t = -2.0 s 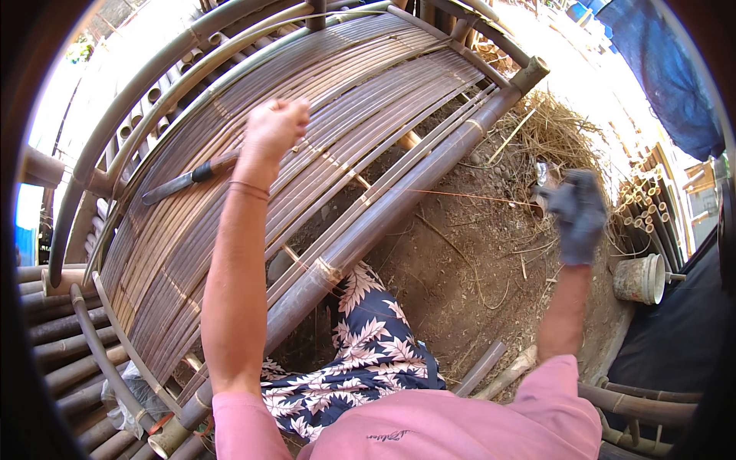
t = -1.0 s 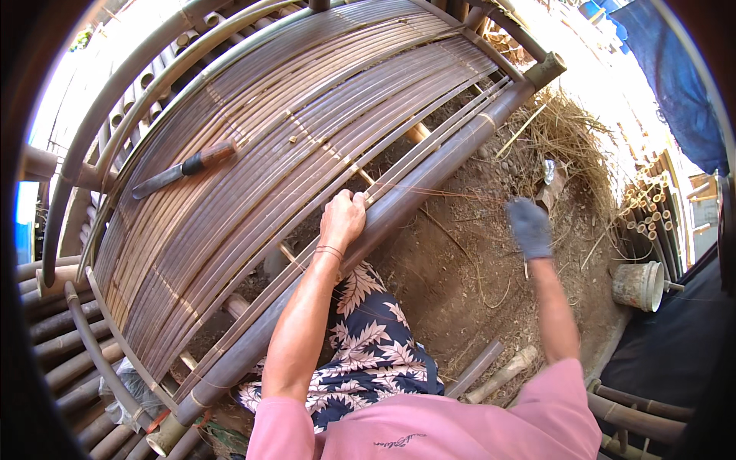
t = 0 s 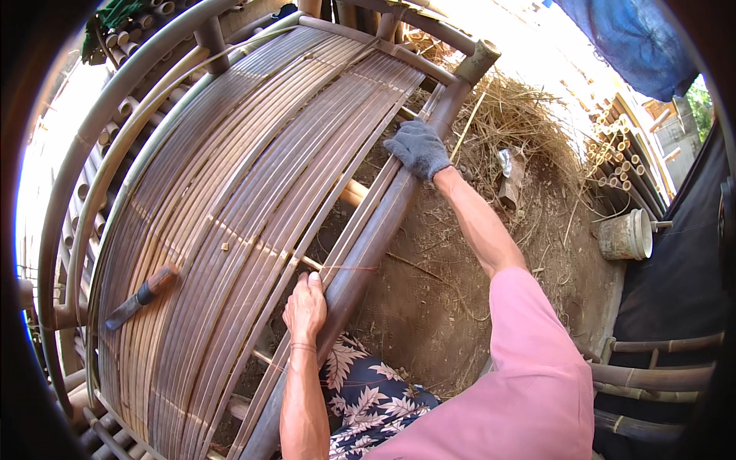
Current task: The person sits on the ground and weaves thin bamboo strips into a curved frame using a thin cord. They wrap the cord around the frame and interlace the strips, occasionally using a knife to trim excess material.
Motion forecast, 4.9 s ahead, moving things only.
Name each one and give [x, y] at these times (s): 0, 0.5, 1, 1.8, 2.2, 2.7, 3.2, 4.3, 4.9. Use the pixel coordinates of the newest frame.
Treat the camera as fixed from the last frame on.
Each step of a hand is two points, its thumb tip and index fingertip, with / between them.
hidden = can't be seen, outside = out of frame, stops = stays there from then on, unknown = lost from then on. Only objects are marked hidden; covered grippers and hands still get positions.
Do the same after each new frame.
bamboo bench frame with slatted seat: [241, 236] [241, 236] [241, 236] [241, 236] [241, 236] [241, 236] [241, 236] [223, 244] [225, 264]
thin brown binding cord: [351, 268] [350, 266] [317, 246] [282, 317] [328, 290] [346, 292] [354, 332] stops
left hand: [313, 272]/[305, 272] [315, 266]/[322, 274] [322, 271]/[324, 274] [328, 272]/[322, 269] [326, 276]/[321, 274] [328, 273]/[317, 266] [279, 400]/[249, 390] [238, 455]/[246, 429] outside/[226, 444]
right hand: [390, 145]/[393, 143] [396, 219]/[392, 210] [360, 170]/[348, 202] [391, 237]/[399, 270] [366, 286]/[385, 289] [386, 281]/[407, 283] [498, 264]/[488, 275] [437, 170]/[412, 166] [437, 194]/[424, 186]

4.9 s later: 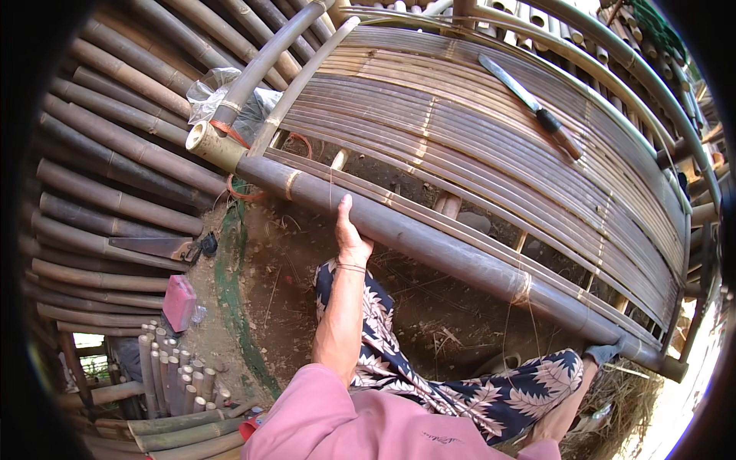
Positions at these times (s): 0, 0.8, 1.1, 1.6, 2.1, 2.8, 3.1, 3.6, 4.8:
bamboo bench frame with slatted seat: [523, 178] [561, 181] [533, 147] [533, 147] [533, 147] [533, 147] [533, 147] [532, 133] [534, 158]
flat wooden block: [600, 402] [600, 402] [600, 402] [599, 402] [606, 411] [592, 116] [190, 258] [297, 243] [288, 213]
left hand: [339, 199]/[352, 193] [355, 176]/[369, 177] [391, 181]/[391, 167] [468, 163]/[448, 142] [438, 172]/[415, 149] [628, 326]/[586, 189] [264, 258]/[255, 241] [342, 250]/[317, 257] [336, 209]/[321, 209]
right hand: [627, 333]/[619, 324] [453, 436]/[451, 440] outside [589, 402]/[585, 417] [607, 392]/[610, 401] [548, 293]/[592, 211] [374, 259]/[366, 189] [538, 225]/[508, 216] [514, 236]/[486, 227]

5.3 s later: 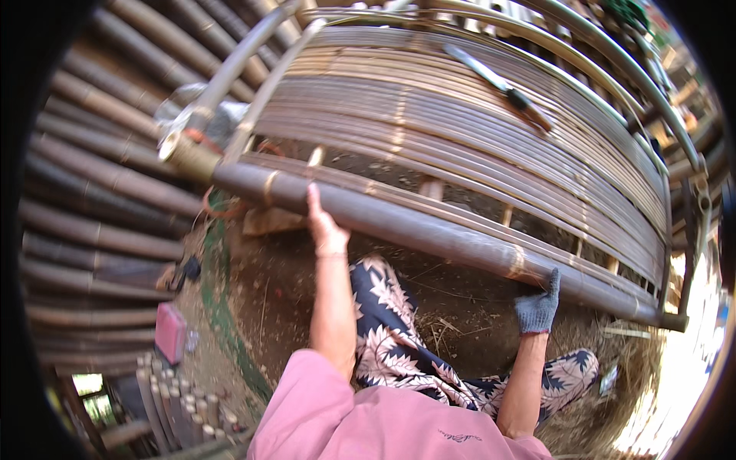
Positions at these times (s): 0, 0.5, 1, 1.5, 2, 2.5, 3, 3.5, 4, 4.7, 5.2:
bamboo bench frame with slatted seat: [506, 167] [514, 168] [543, 158] stops
thin brown binding cord: [645, 309] [645, 309] [645, 309] [645, 309] [680, 317] [631, 275] [644, 282] [647, 315] [641, 310] [651, 299] [632, 303]
left hand: [303, 190]/[316, 181] [323, 191]/[326, 189] [301, 206]/[279, 197] [629, 308]/[642, 272] [638, 304]/[634, 279] [633, 274]/[624, 270] [647, 276]/[644, 279] [640, 295]/[641, 268] [651, 273]/[658, 258] [670, 335]/[676, 303] [626, 305]/[637, 282]
right hand: [557, 270]/[539, 258] [565, 265]/[548, 254] [598, 337]/[600, 323] [642, 314]/[648, 312] [677, 331]/[677, 328] [636, 277]/[634, 277] [651, 285]/[653, 276] unknown

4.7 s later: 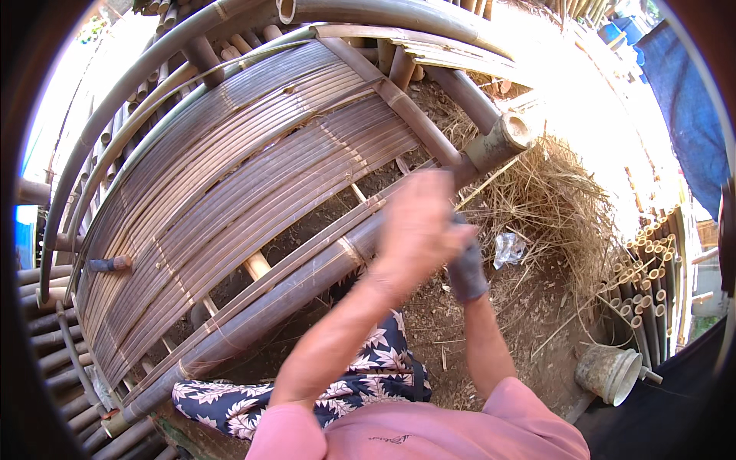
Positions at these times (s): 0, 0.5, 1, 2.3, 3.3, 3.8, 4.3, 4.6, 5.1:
thin brown binding cord: [397, 213] [394, 228] [396, 224] [420, 195] [398, 226] [465, 193] [498, 199] [472, 282] [431, 259]
thin bamboo strip: hidden hidden [266, 238] [234, 290] [265, 271] [272, 265] [273, 260] [269, 267] [272, 260]
left hand: [471, 235]/[438, 180] [374, 250]/[355, 218] [374, 229]/[354, 197] [227, 306]/[214, 301] [317, 234]/[306, 219] [370, 202]/[368, 196] [401, 238]/[394, 239] [404, 187]/[402, 183] [501, 273]/[487, 275]
right hand: [441, 225]/[423, 225] [403, 235]/[416, 241] [412, 245]/[421, 250] [500, 189]/[512, 164] [412, 259]/[411, 257] [545, 200]/[546, 187] [554, 199]/[549, 194] [545, 301]/[546, 295] [530, 307]/[532, 306]

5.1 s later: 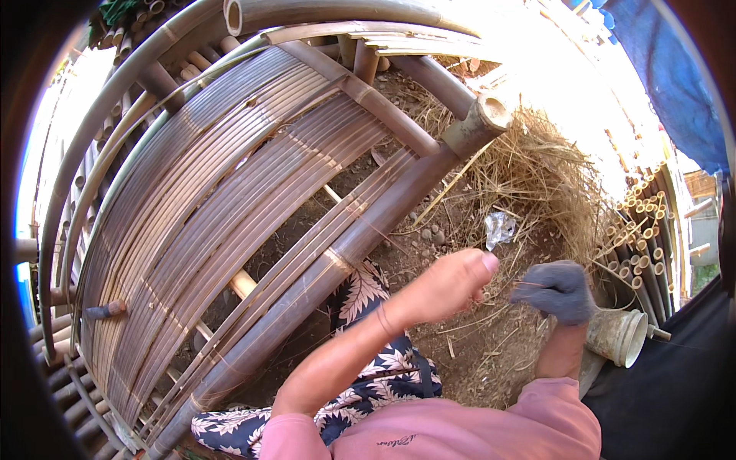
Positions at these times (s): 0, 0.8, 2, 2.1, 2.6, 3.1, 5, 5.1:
thin brown binding cord: [420, 255] [347, 199] [486, 222] [497, 216] [436, 268] [385, 168] [424, 216] [429, 216]
left hand: [492, 265]/[478, 266] [323, 214]/[321, 210] [423, 220]/[414, 188] [452, 232]/[446, 214] [488, 355]/[491, 344] [351, 215]/[348, 209] [243, 333]/[252, 317] [225, 353]/[234, 339]
right hand: [526, 294]/[528, 292] [362, 170]/[366, 169] [680, 238]/[685, 225] [681, 238]/[685, 230] [367, 226]/[367, 238] [438, 124]/[421, 119] [497, 210]/[483, 218] [515, 238]/[520, 237]

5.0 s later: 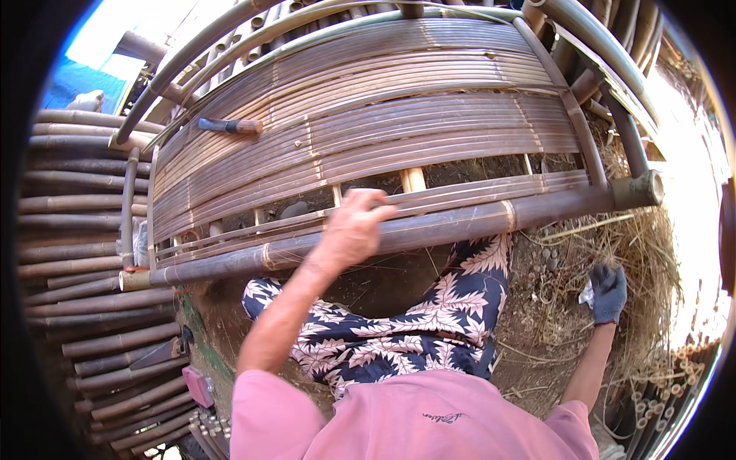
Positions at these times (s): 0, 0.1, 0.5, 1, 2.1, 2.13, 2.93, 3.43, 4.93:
thin brown binding cord: [370, 262] [370, 262] [345, 250] [181, 260] [261, 221] [261, 225] [342, 257] [291, 256] [366, 244]
left hand: [374, 221]/[396, 213] [337, 229]/[357, 222] [354, 249]/[357, 241] [271, 222]/[271, 220] [323, 200]/[330, 204] [324, 200]/[331, 205] [362, 224]/[365, 223] [316, 238]/[317, 220] [261, 243]/[271, 238]
right hand: [612, 265]/[599, 265] [606, 300]/[608, 303] [438, 272]/[445, 256] [384, 248]/[376, 261] [330, 222]/[337, 215] [335, 228]/[341, 224] [547, 308]/[577, 294] [345, 189]/[358, 191] [456, 246]/[448, 250]

